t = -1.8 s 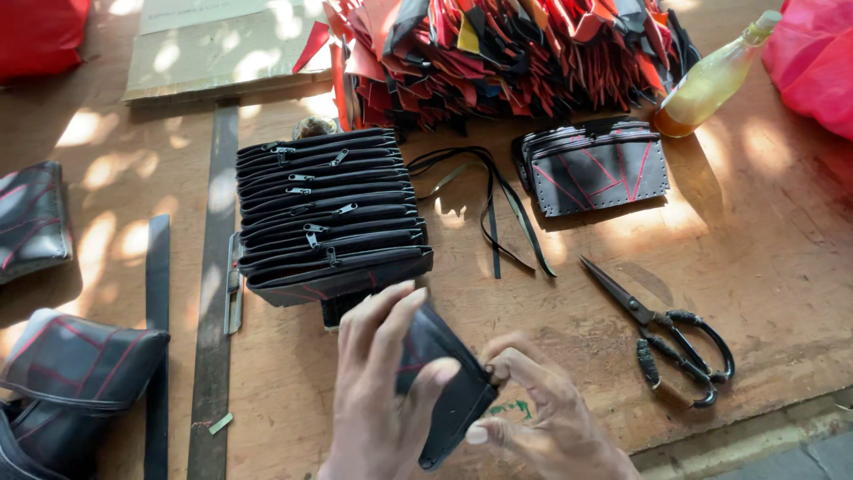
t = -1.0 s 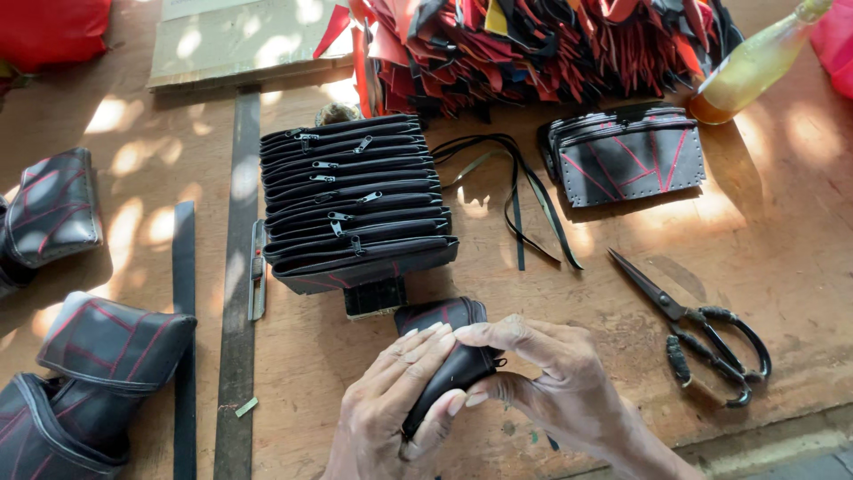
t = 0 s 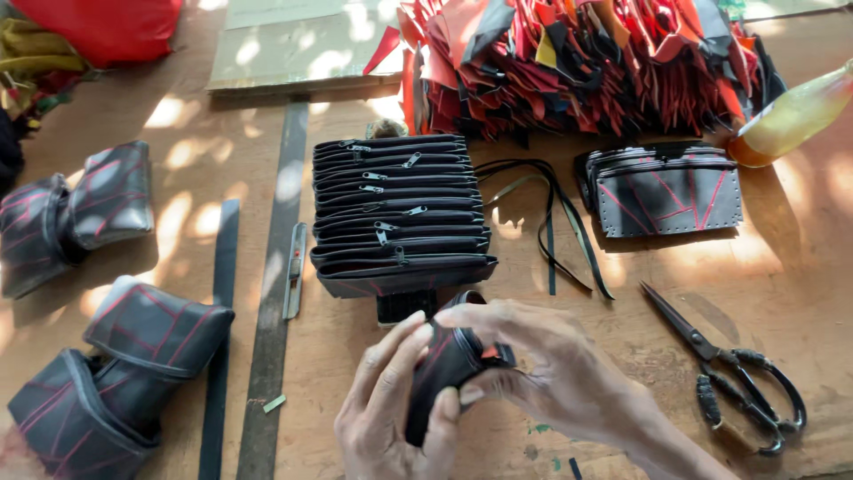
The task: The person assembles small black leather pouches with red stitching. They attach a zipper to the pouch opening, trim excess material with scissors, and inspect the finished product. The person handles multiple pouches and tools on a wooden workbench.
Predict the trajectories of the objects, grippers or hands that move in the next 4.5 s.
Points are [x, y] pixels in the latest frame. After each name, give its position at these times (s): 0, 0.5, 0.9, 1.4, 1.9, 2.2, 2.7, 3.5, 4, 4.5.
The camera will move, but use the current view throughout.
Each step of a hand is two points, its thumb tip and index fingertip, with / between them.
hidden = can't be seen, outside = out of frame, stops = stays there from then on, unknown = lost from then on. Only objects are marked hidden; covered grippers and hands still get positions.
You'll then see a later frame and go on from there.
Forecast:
black leather zip pouch with red stitching: [446, 363] [464, 393] [477, 390] [479, 383] [487, 379] [474, 371] [516, 435] [493, 396] [490, 424] [517, 407]
left hand: [452, 384]/[433, 331] outside/[496, 470] [519, 478]/[514, 441] [529, 473]/[532, 415] [537, 463]/[536, 424] [526, 452]/[527, 412] outside/[496, 415] [462, 431]/[466, 399] [413, 432]/[435, 381] [483, 425]/[480, 379]
right hand: [466, 395]/[451, 331] [516, 470]/[504, 447] [555, 475]/[525, 458] [559, 458]/[541, 445] [568, 453]/[554, 445] [512, 432]/[516, 412] outside/[521, 385] [526, 438]/[512, 358] [528, 462]/[482, 394] [500, 431]/[486, 372]

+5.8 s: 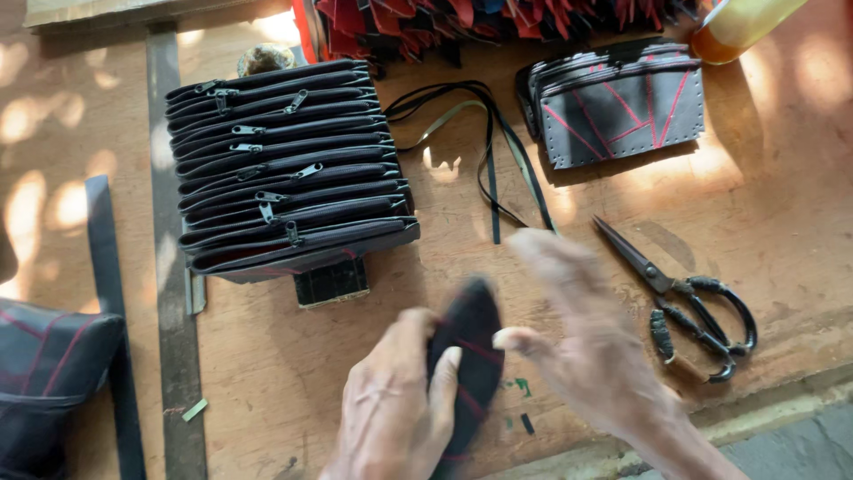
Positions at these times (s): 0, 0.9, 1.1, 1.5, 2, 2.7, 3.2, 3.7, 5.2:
black leather zip pouch with red stitching: [464, 371] [479, 363] [479, 362] [513, 361] [506, 373] [468, 384] [502, 396] [500, 395] [442, 436]
left hand: [452, 361]/[428, 318] [435, 388]/[435, 349] [439, 379]/[440, 351] [494, 393]/[465, 333] [505, 399]/[485, 330] [444, 450]/[427, 350] [484, 440]/[460, 345] [506, 442]/[482, 387] outside/[408, 361]
right hand: [507, 342]/[521, 260] [453, 383]/[449, 335] [452, 366]/[454, 339] [543, 403]/[518, 315] [526, 382]/[515, 340] [501, 445]/[487, 336] outside/[511, 355] [528, 456]/[512, 388] outside/[466, 366]

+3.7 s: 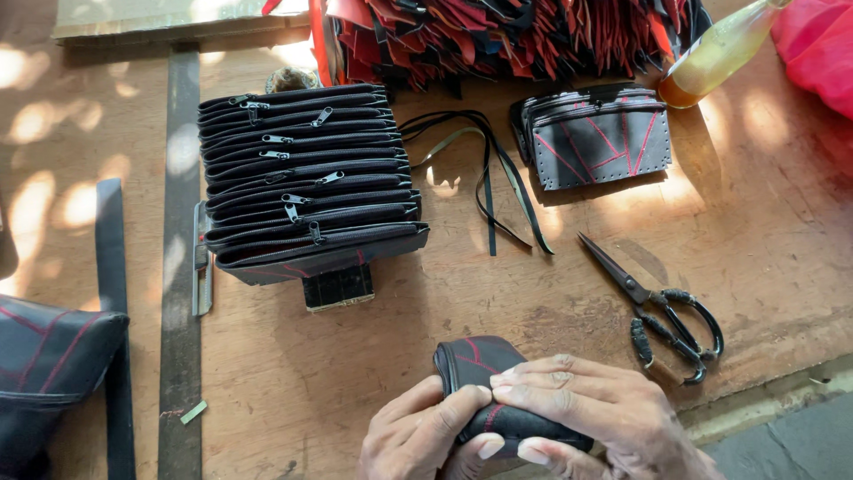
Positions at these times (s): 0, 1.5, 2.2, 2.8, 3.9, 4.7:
black leather zip pouch with red stitching: [500, 393] [445, 439] [444, 414] [431, 418] [432, 416] [397, 357]
left hand: [506, 437]/[483, 386] outside/[411, 364] [475, 447]/[459, 403] [451, 436]/[424, 367] [423, 383]/[429, 362] [399, 357]/[391, 318]
right hand: [526, 449]/[510, 388] [504, 478]/[467, 369] [486, 461]/[479, 424] [475, 402]/[452, 367] [437, 367]/[454, 341] [486, 423]/[484, 391]

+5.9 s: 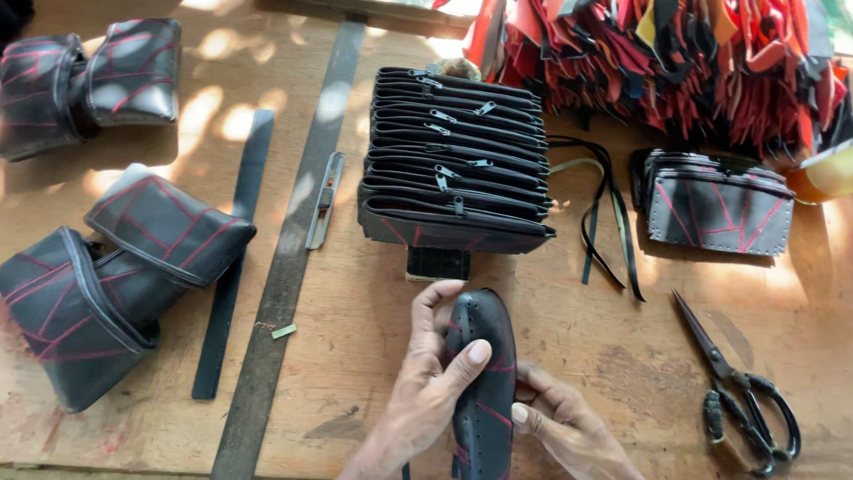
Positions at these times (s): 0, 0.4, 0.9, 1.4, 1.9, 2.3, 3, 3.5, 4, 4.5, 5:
black leather zip pouch with red stitching: [482, 387] [454, 373] [279, 380] [236, 373] [236, 373] [259, 386] [91, 396] [114, 349] [62, 307] stops
black leather zip pouch with red stitching: [171, 227] [171, 227] [171, 227] [156, 233] [126, 220] stops
black leather zip pouch with red stitching: [73, 317] [73, 317] [73, 317] [87, 306] [7, 270] stops
left hand: [483, 344]/[459, 287] [386, 319]/[382, 286] [214, 361]/[182, 336] [166, 343]/[64, 337] [190, 367]/[86, 375] [270, 416]/[214, 387] [178, 453]/[137, 431] [212, 372]/[102, 364] [223, 336]/[189, 318] [463, 233]/[434, 169] [466, 200]/[446, 149]
right hand: [515, 409]/[493, 370] [530, 421]/[494, 358] [376, 401]/[367, 346] [243, 235]/[252, 211] [276, 261]/[282, 207] [354, 401]/[340, 359] [219, 399]/[218, 388] [264, 339]/[231, 307] [266, 347]/[221, 315] [458, 196]/[447, 166] [465, 138]/[416, 93]

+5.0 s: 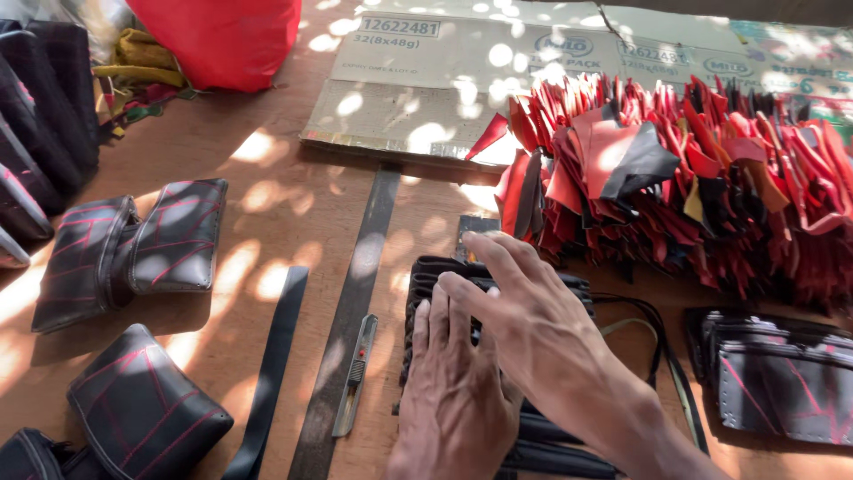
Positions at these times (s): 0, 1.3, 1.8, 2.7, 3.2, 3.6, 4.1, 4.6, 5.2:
left hand: [504, 370]/[481, 311] outside/[538, 434] outside/[474, 479] outside/[483, 475] outside outside/[473, 465] outside outside outside
right hand: [505, 317]/[455, 276] outside outside outside outside outside outside outside outside

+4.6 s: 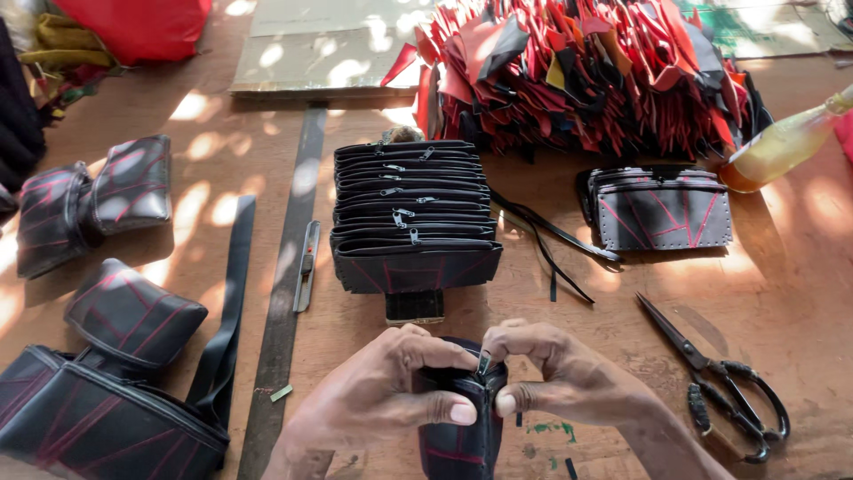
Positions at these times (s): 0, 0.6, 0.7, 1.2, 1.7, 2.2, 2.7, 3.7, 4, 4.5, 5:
black leather zip pouch with red stitching: [460, 413] [475, 437] [477, 439] [477, 422] [473, 425] [464, 414] [461, 416] [458, 410] [461, 405] [454, 397] [461, 387]
left hand: [471, 417]/[480, 377] [475, 452]/[474, 426] [473, 440]/[464, 419] [470, 386]/[475, 388] [468, 397]/[466, 403] [465, 380]/[466, 381] [463, 404]/[469, 381] [468, 403]/[456, 369] [471, 427]/[458, 376] [460, 407]/[458, 365] [448, 385]/[443, 381]
right hand: [501, 413]/[493, 387] [509, 432]/[487, 418] [513, 421]/[490, 413] [504, 386]/[495, 387] [494, 395]/[493, 398] [481, 380]/[481, 385] [490, 414]/[481, 383] [483, 397]/[480, 373] [493, 436]/[484, 371] [476, 397]/[465, 349] [499, 366]/[504, 324]

